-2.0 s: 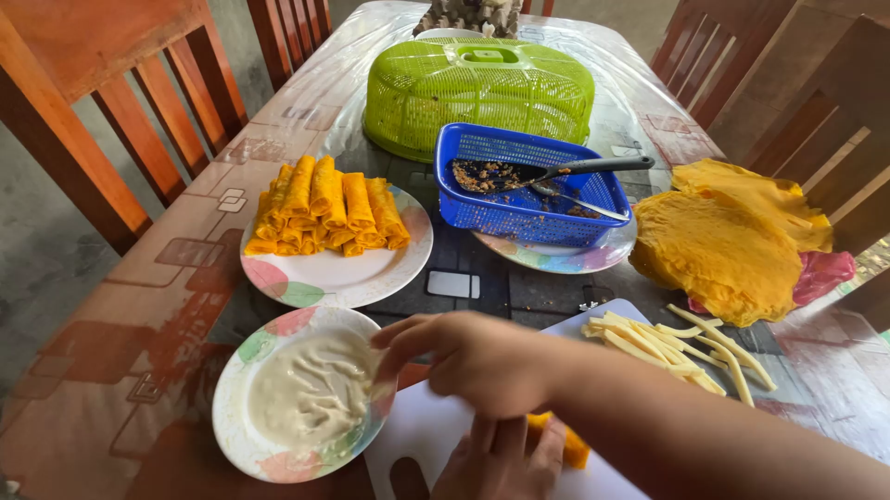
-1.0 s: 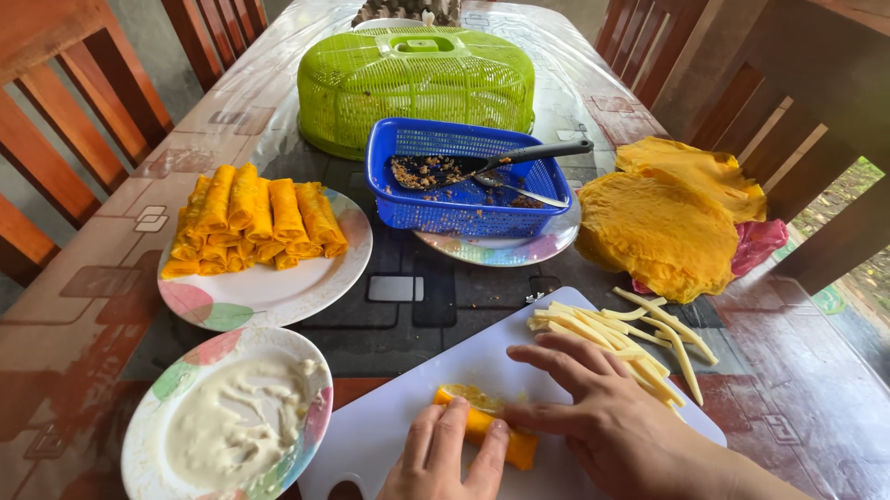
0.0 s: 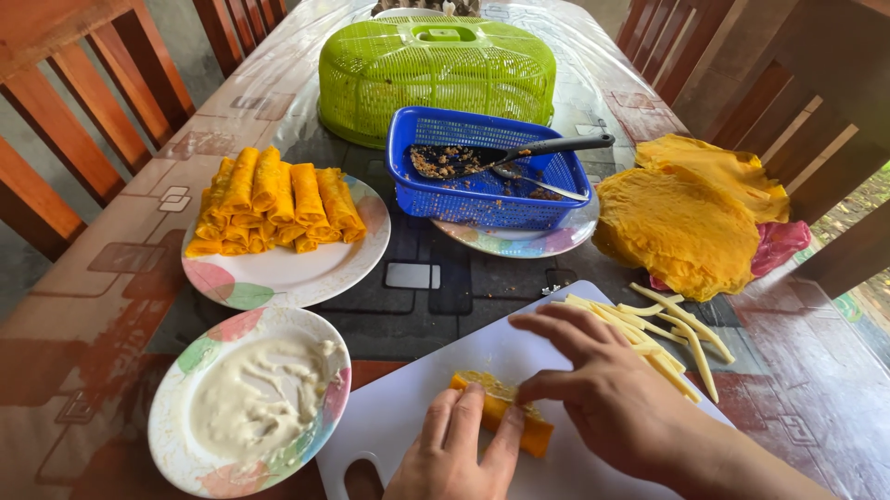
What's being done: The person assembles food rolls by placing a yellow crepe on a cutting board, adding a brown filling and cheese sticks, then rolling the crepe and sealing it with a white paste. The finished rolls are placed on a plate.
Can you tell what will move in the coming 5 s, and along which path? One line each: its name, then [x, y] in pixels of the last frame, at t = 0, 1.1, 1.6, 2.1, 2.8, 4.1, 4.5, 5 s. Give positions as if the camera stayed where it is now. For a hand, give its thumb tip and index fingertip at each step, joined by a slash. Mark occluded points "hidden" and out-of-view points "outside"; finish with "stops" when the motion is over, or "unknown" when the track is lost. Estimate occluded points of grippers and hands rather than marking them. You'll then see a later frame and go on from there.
rolled yellow crepe: [501, 414] [497, 410] [499, 407] [502, 402] [509, 392] [525, 377] [553, 229] [521, 243]
left hand: [492, 444]/[511, 407] [489, 446]/[507, 407] [492, 447]/[510, 406] [467, 400]/[492, 389] [474, 383]/[491, 374] [496, 369]/[499, 339] [547, 249]/[561, 205] [508, 252]/[515, 223]
right hand: [566, 399]/[509, 396] [562, 396]/[489, 388] [556, 459]/[538, 415] [537, 430]/[536, 404] [537, 421]/[533, 366] [559, 390]/[539, 345] [612, 220]/[565, 216] [567, 279]/[563, 227]

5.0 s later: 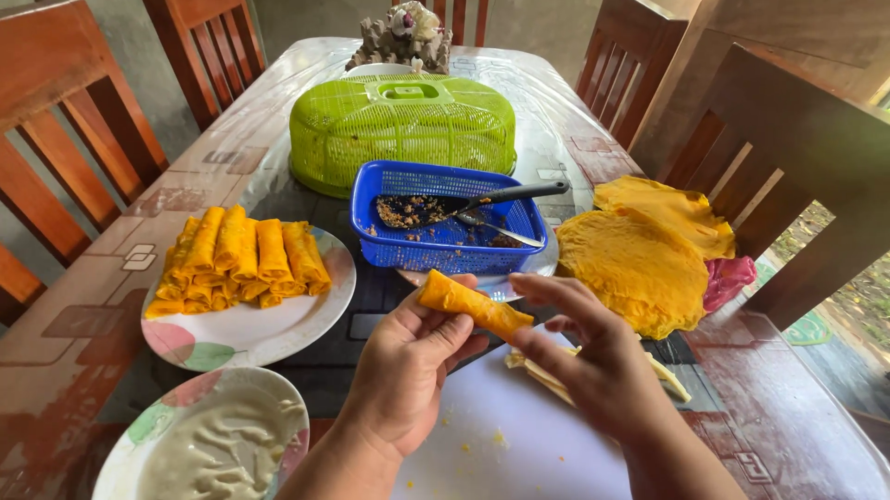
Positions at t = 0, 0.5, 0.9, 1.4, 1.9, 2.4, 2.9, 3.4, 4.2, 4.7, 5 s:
rolled yellow crepe: [476, 306] [474, 307] [475, 305] [475, 307] [480, 314] [468, 312] [462, 306] [491, 328] [494, 331] [481, 327] [369, 290]
left hand: [462, 315]/[469, 285] [453, 317]/[465, 286] [455, 314]/[468, 289] [463, 313]/[473, 290] [464, 320]/[473, 293] [453, 322]/[462, 291] [446, 319]/[451, 289] [484, 334]/[491, 306] [486, 331]/[490, 315] [423, 285]/[445, 308] [197, 259]/[240, 253]
right hand: [518, 340]/[514, 288] [500, 355]/[505, 307] [499, 361]/[490, 329] [505, 352]/[491, 315] [502, 358]/[501, 302] [496, 367]/[502, 313] [494, 379]/[493, 329] [479, 408]/[490, 305] [479, 402]/[493, 308] [486, 341]/[496, 275] [379, 292]/[381, 249]

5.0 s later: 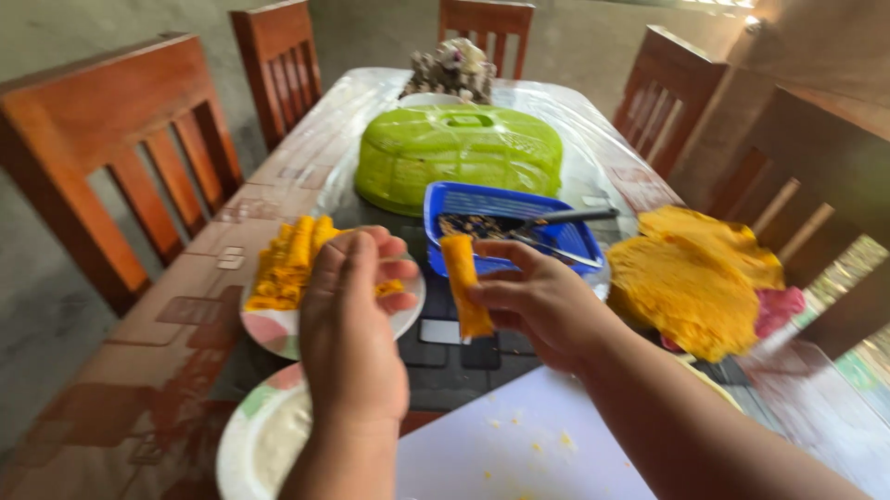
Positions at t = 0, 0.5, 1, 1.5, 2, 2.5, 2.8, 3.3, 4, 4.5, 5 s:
rolled yellow crepe: [466, 285] [357, 228] [345, 239] stops
flat yellow crepe: [686, 292] [686, 292] [686, 292] [686, 292] [686, 292] [686, 292] [685, 278] [689, 294] [727, 265] [718, 301] [586, 429]
left hand: [357, 244]/[383, 242] [299, 169]/[315, 185] [295, 200]/[313, 205] [464, 259]/[471, 244] [665, 344]/[660, 334] [664, 340]/[662, 329] [663, 345]/[654, 337] [671, 324]/[662, 301] [674, 332]/[657, 307] [614, 270]/[658, 269] [561, 412]/[577, 401]
right hand: [477, 286]/[472, 251] [355, 229]/[375, 203] [352, 213]/[357, 195] [530, 320]/[523, 314] [711, 349]/[712, 358] [703, 320]/[695, 305] [685, 310]/[687, 304] [726, 268]/[720, 267] [784, 200]/[770, 206] [845, 255]/[796, 253] [733, 381]/[634, 355]

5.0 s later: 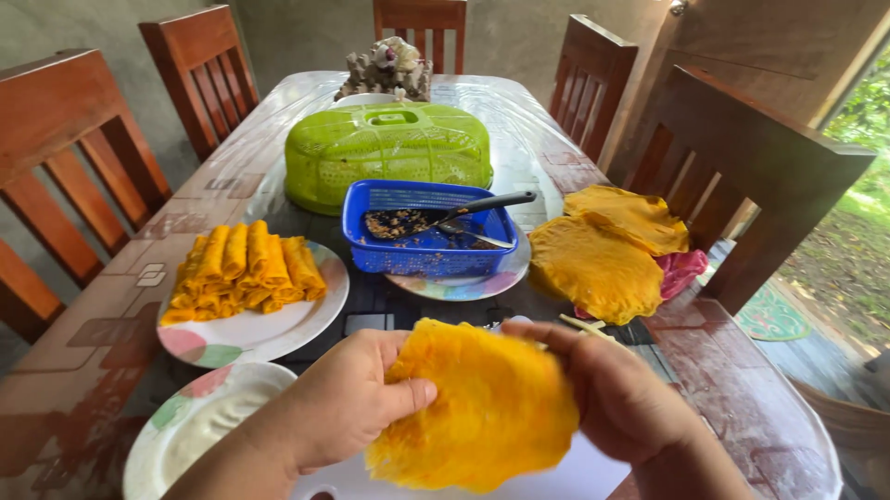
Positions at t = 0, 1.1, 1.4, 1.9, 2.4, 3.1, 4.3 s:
flat yellow crepe: [473, 406] [456, 445] [455, 408] stops
metal spoon: [473, 235] [473, 235] [473, 235] [473, 235] [473, 235] [454, 251] [413, 243]
left hand: [438, 392]/[459, 381] [386, 411]/[412, 409] [396, 318]/[400, 307] [422, 252]/[415, 238] [411, 250]/[421, 246] [408, 249]/[420, 245] [353, 231]/[366, 225]
right hand: [580, 344]/[510, 331] [510, 477]/[490, 443] [495, 262]/[490, 253] [487, 226]/[485, 224] [539, 223]/[519, 223] [480, 236]/[467, 240] [441, 237]/[428, 239]

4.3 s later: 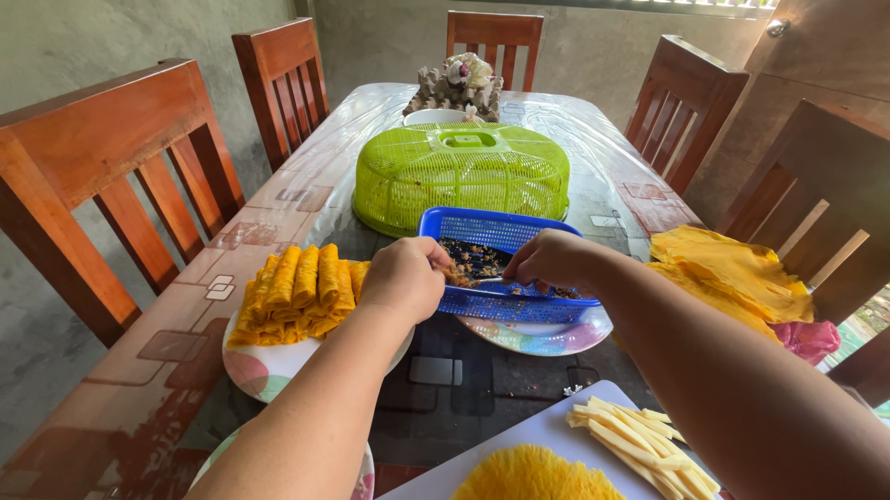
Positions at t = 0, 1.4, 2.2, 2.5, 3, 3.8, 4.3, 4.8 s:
metal spoon: [487, 281] outside outside outside outside outside outside outside
portion of brown filling: [456, 276] outside outside outside outside outside outside outside
left hand: [431, 270]/[444, 263] outside outside outside outside outside outside outside
right hand: [521, 280]/[505, 280] outside outside outside outside outside outside outside

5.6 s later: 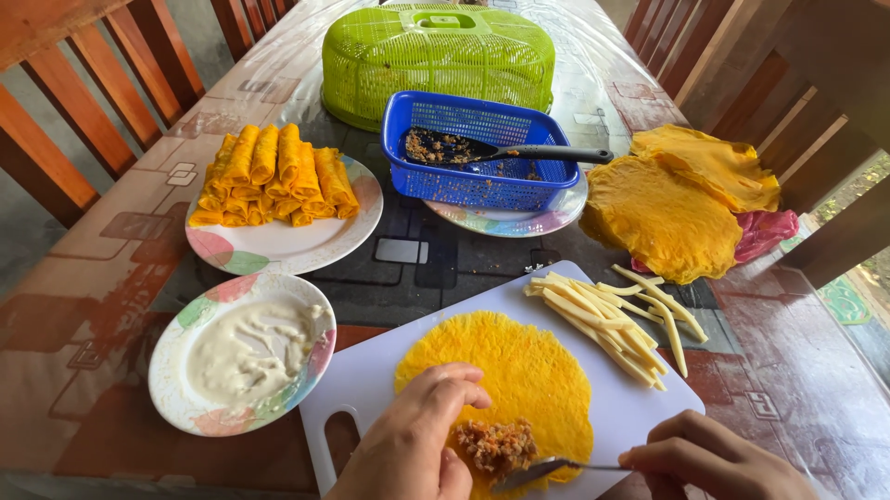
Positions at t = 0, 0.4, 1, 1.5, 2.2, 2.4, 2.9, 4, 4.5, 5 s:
metal spoon: [569, 465] [567, 434] [556, 412] [561, 135] [512, 148] [514, 168] [515, 161] [504, 383] [516, 369] [519, 369]
portion of brown filling: [496, 444] [496, 436] [500, 425] hidden hidden hidden hidden [496, 427] stops
left hand: [437, 453]/[474, 403] [461, 468]/[488, 390] [437, 400]/[465, 359] [506, 384]/[507, 378] [462, 201]/[471, 160] [463, 200]/[468, 164] [462, 184]/[470, 139] [429, 444]/[463, 415] [478, 467]/[448, 420] [486, 462]/[455, 424]
right hand: [653, 478]/[631, 463] [650, 448]/[632, 438] [633, 420]/[616, 409] [609, 152]/[602, 146] [554, 153]/[543, 156] [541, 158]/[538, 156] [542, 151]/[539, 149] [565, 375]/[550, 370] [575, 360]/[562, 357] [576, 355]/[562, 346]

